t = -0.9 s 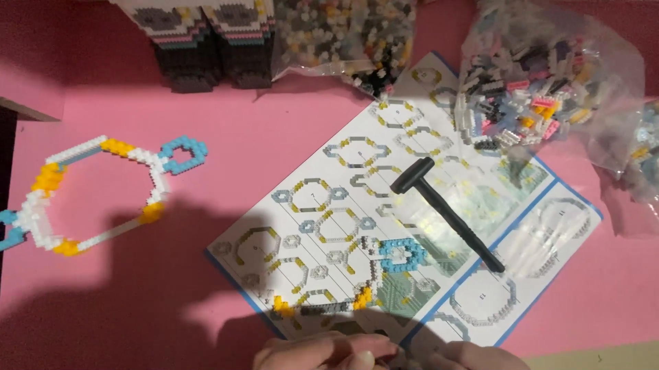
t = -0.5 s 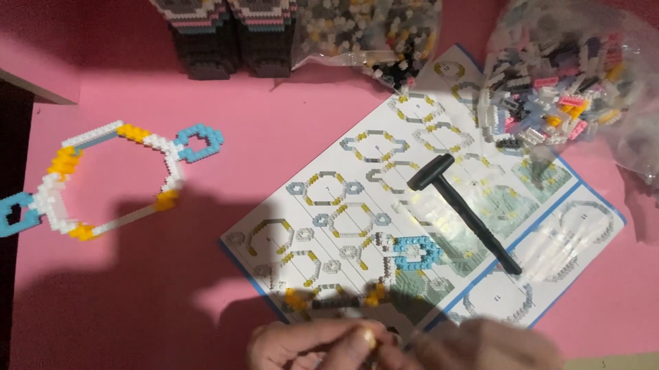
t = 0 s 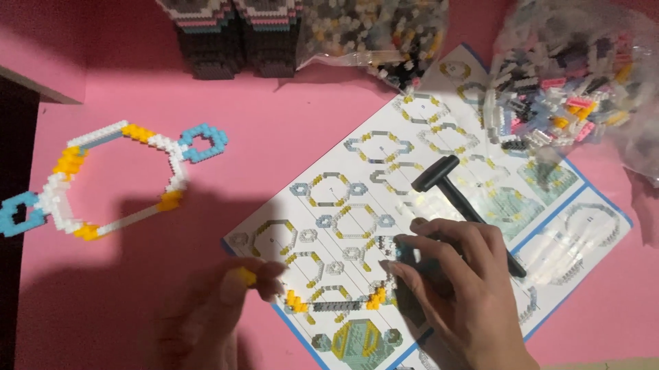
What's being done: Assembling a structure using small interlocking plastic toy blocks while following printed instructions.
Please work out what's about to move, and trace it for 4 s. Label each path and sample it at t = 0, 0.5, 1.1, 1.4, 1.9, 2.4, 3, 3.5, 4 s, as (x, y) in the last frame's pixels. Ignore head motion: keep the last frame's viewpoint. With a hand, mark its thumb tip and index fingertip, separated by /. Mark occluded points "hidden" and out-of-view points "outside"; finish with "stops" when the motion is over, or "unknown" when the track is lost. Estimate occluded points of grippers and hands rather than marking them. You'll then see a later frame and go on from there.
partial block ring with one blue loop: (378, 295) (373, 308) (391, 337) (400, 352) (411, 362) (411, 369) (382, 367) (384, 366) (389, 364)
small yellow brick: (247, 275) (256, 233) (310, 255) (311, 259) (306, 252) (354, 275) (389, 288) (390, 304) (388, 301)
left hand: (238, 280)/(253, 269) (251, 245)/(261, 228) (301, 264)/(309, 250) (303, 262)/(309, 254) (298, 259)/(305, 246) (349, 278)/(357, 271) (385, 290)/(384, 280) (384, 301)/(381, 296) (381, 301)/(379, 297)
right hand: (387, 270)/(401, 236) (390, 306)/(409, 270) (411, 294)/(413, 285) (418, 298)/(413, 302) (423, 301)/(418, 307) (413, 321)/(410, 316) (401, 315)/(393, 324) (399, 308)/(392, 321) (399, 307)/(392, 323)

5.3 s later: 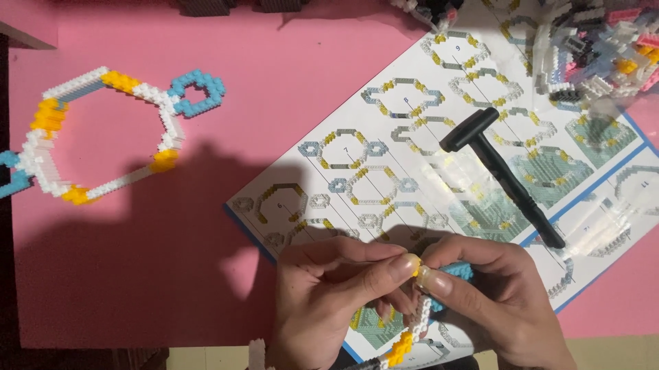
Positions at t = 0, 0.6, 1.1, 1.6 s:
partial block ring with one blue loop: (409, 336) (433, 341) (468, 280) (483, 273)
small yellow brick: (416, 268) (430, 280) (462, 247) (490, 229)
left hand: (410, 264)/(403, 268) (386, 268)/(394, 274) (430, 245)/(459, 240) (422, 255)/(448, 209)
right hand: (427, 275)/(414, 290) (446, 284)/(435, 300) (497, 269)/(491, 267) outside

